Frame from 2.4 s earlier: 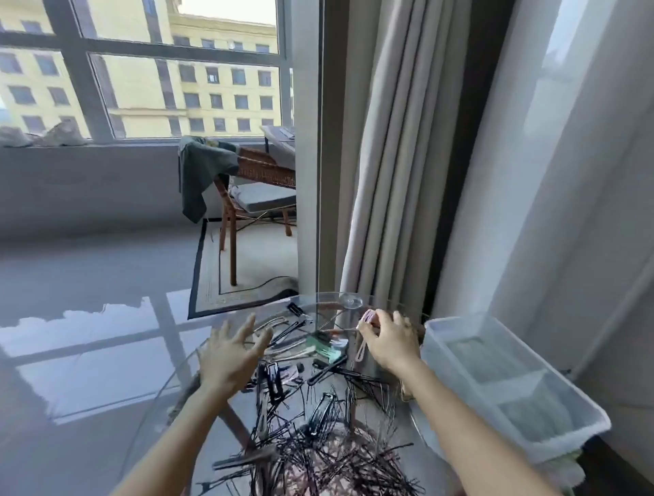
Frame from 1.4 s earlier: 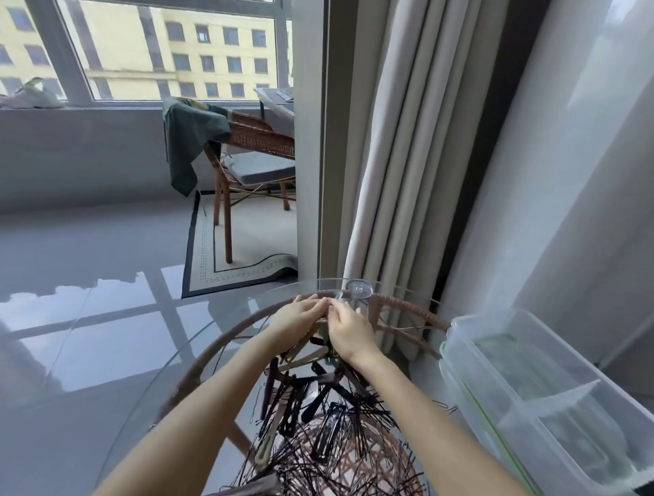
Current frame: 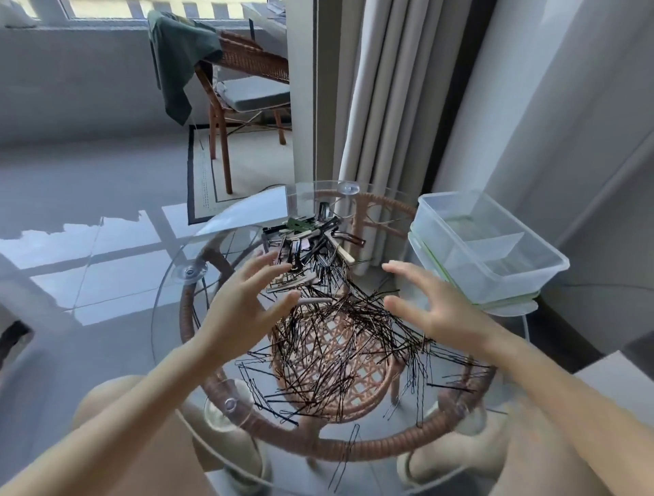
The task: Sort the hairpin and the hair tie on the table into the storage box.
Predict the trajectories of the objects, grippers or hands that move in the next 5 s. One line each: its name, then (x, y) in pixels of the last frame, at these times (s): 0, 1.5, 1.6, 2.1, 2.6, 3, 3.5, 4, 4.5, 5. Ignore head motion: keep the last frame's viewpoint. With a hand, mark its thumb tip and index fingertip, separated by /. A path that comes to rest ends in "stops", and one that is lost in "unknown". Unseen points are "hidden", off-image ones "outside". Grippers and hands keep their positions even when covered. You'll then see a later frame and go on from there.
pile of black bobby pins: (332, 348) (331, 313) (328, 310) stops
bunch of green and black hair clips: (298, 226) (298, 226) (298, 226) (298, 226) (295, 215) (303, 209) (381, 136) (465, 214) (464, 234) (464, 234)
left hand: (302, 290)/(296, 260) (356, 338)/(314, 268) (354, 329)/(315, 270) (298, 241)/(280, 206) (292, 231)/(291, 228) (291, 214)/(290, 216) (364, 137)/(360, 140) (448, 197)/(448, 202) (386, 174)/(395, 169) (281, 250)/(285, 225)
right hand: (381, 299)/(376, 261) (350, 277)/(346, 274) (344, 279)/(339, 275) (306, 226)/(312, 191) (300, 230)/(298, 217) (310, 203)/(306, 200) (393, 129)/(386, 119) (476, 203)/(468, 197) (432, 181)/(426, 179) (301, 244)/(301, 214)

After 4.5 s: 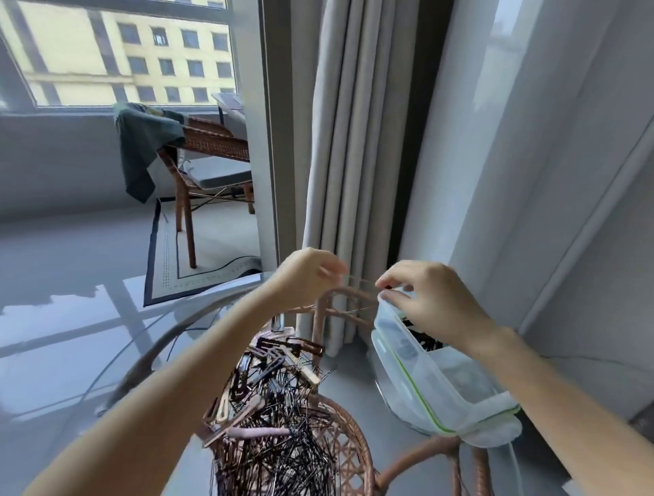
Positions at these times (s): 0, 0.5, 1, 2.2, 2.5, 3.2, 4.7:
left hand: (336, 278)/(346, 271) (222, 368)/(230, 332) (223, 361)/(228, 351) (304, 287)/(313, 287) (412, 290)/(403, 287) (280, 310)/(287, 305) (251, 311)/(244, 318)
right hand: (384, 291)/(377, 288) (246, 360)/(249, 317) (255, 352)/(258, 335) (423, 308)/(429, 314) (481, 288)/(481, 301) (343, 334)/(342, 333) (309, 358)/(312, 355)

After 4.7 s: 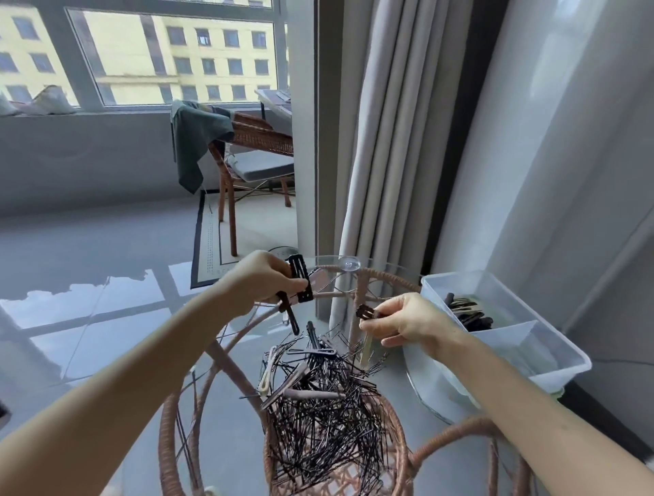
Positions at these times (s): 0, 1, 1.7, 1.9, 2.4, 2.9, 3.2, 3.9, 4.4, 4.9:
long pale pink hair clip: (312, 394) (312, 394) (312, 394) (312, 394) (312, 394) (312, 394) (312, 394) (312, 394) (305, 391) (338, 327)
long taupe hair clip: (286, 385) (286, 385) (286, 385) (286, 385) (286, 385) (286, 385) (286, 385) (286, 385) (292, 380) (290, 334)
left hand: (308, 284)/(300, 290) (434, 268)/(443, 265) (271, 375)/(260, 387) (259, 372)/(256, 384) (296, 293)/(283, 305) (298, 300)/(294, 301) (402, 259)/(394, 264) (382, 279)/(395, 285) (299, 375)/(289, 377) (291, 334)/(287, 348)
right hand: (359, 329)/(362, 327) (488, 270)/(479, 266) (300, 330)/(314, 327) (318, 302)/(322, 309) (320, 333)/(343, 336) (337, 299)/(340, 306) (480, 255)/(476, 272) (465, 285)/(459, 302) (299, 391)/(305, 370) (343, 335)/(342, 338)

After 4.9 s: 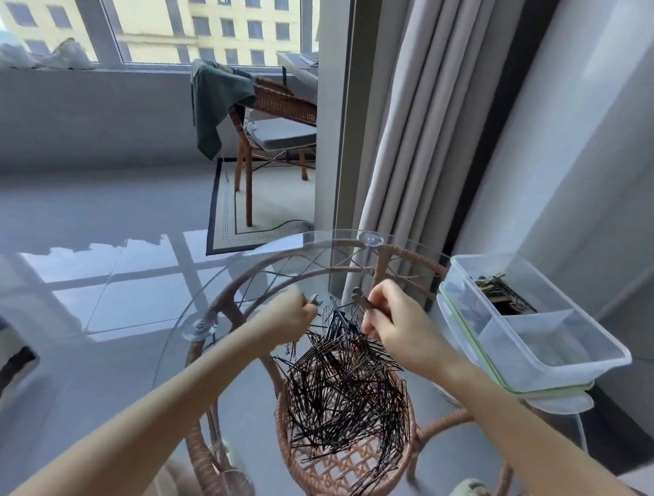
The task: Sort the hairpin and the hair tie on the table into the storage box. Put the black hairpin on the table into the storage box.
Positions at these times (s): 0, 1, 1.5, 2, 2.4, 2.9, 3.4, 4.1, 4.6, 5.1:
clear plastic storage box: (531, 322) (531, 322) (531, 322) (531, 322) (531, 322) (528, 329) (503, 322) (477, 319) stops
pile of black bobby pins: (345, 391) (345, 391) (345, 391) (345, 391) (345, 391) (343, 395) (341, 407) (338, 391) (356, 411) (356, 391)
long pale pink hair clip: (363, 301) (451, 291) (505, 282) hidden hidden hidden hidden hidden hidden hidden
long taupe hair clip: (312, 304) (387, 272) (496, 275) hidden hidden hidden hidden hidden hidden hidden
left hand: (312, 304)/(308, 317) (392, 277)/(375, 280) (488, 257)/(484, 270) (318, 284)/(321, 281) (324, 309)/(322, 289) (360, 312)/(368, 303) (419, 332)/(415, 322) (350, 323)/(359, 313) outside/(362, 389) (359, 431)/(335, 336)
right hand: (368, 309)/(367, 311) (458, 298)/(438, 290) (546, 271)/(529, 262) (377, 302)/(346, 285) (387, 304)/(373, 305) (489, 283)/(490, 295) (451, 324)/(459, 324) (385, 354)/(387, 328) outside/(397, 376) (369, 456)/(377, 347)

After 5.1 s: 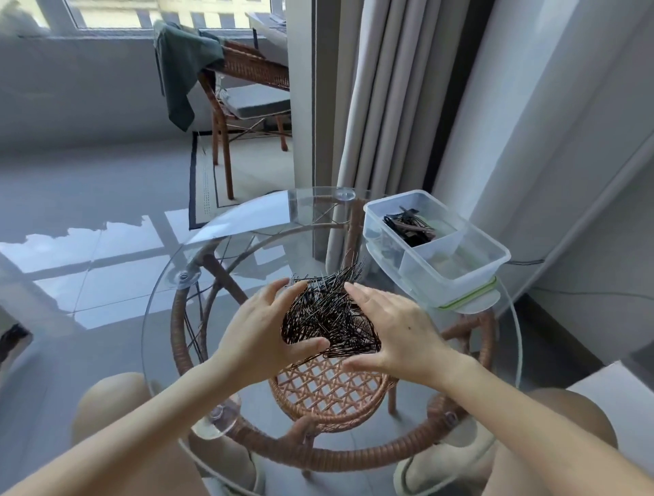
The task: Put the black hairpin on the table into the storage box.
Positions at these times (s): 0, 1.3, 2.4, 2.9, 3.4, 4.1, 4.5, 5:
pile of black bobby pins: (327, 315) (319, 308) (351, 305) (351, 305) (351, 305) (328, 314) (323, 300) (317, 303)
left hand: (329, 342)/(308, 272) (276, 287)/(299, 281) (328, 260)/(351, 257) (461, 225)/(476, 231) (467, 265)/(484, 264) (303, 402)/(321, 286) (312, 326)/(304, 292) (291, 305)/(282, 300)
right hand: (339, 363)/(345, 279) (384, 267)/(377, 259) (452, 274)/(441, 270) (498, 233)/(491, 229) (491, 248)/(480, 248) (359, 390)/(347, 290) (331, 316)/(333, 286) (339, 302)/(334, 288)

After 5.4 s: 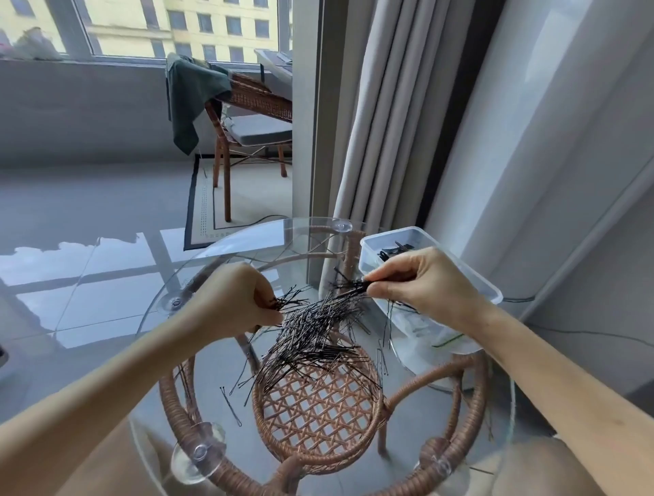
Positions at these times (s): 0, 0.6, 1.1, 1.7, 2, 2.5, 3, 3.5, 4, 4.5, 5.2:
pile of black bobby pins: (312, 337) (312, 337) (312, 337) (312, 337) (312, 337) (302, 360) (295, 354) (299, 353) (299, 345) (295, 348) (297, 351)
left hand: (284, 315)/(276, 314) (341, 290)/(331, 289) (435, 276)/(422, 278) (443, 257)/(434, 264) (353, 289)/(356, 289) (337, 331)/(348, 337) (269, 332)/(263, 311) (300, 375)/(282, 313) (306, 369)/(280, 343) (293, 370)/(264, 363) (304, 341)/(282, 333)
right hand: (365, 294)/(362, 280) (445, 296)/(441, 284) (470, 278)/(467, 273) (495, 253)/(484, 248) (378, 333)/(368, 318) (332, 370)/(331, 332) (319, 317)/(318, 310) (328, 397)/(327, 314) (315, 358)/(302, 341) (315, 324)/(316, 326) (470, 280)/(470, 275)

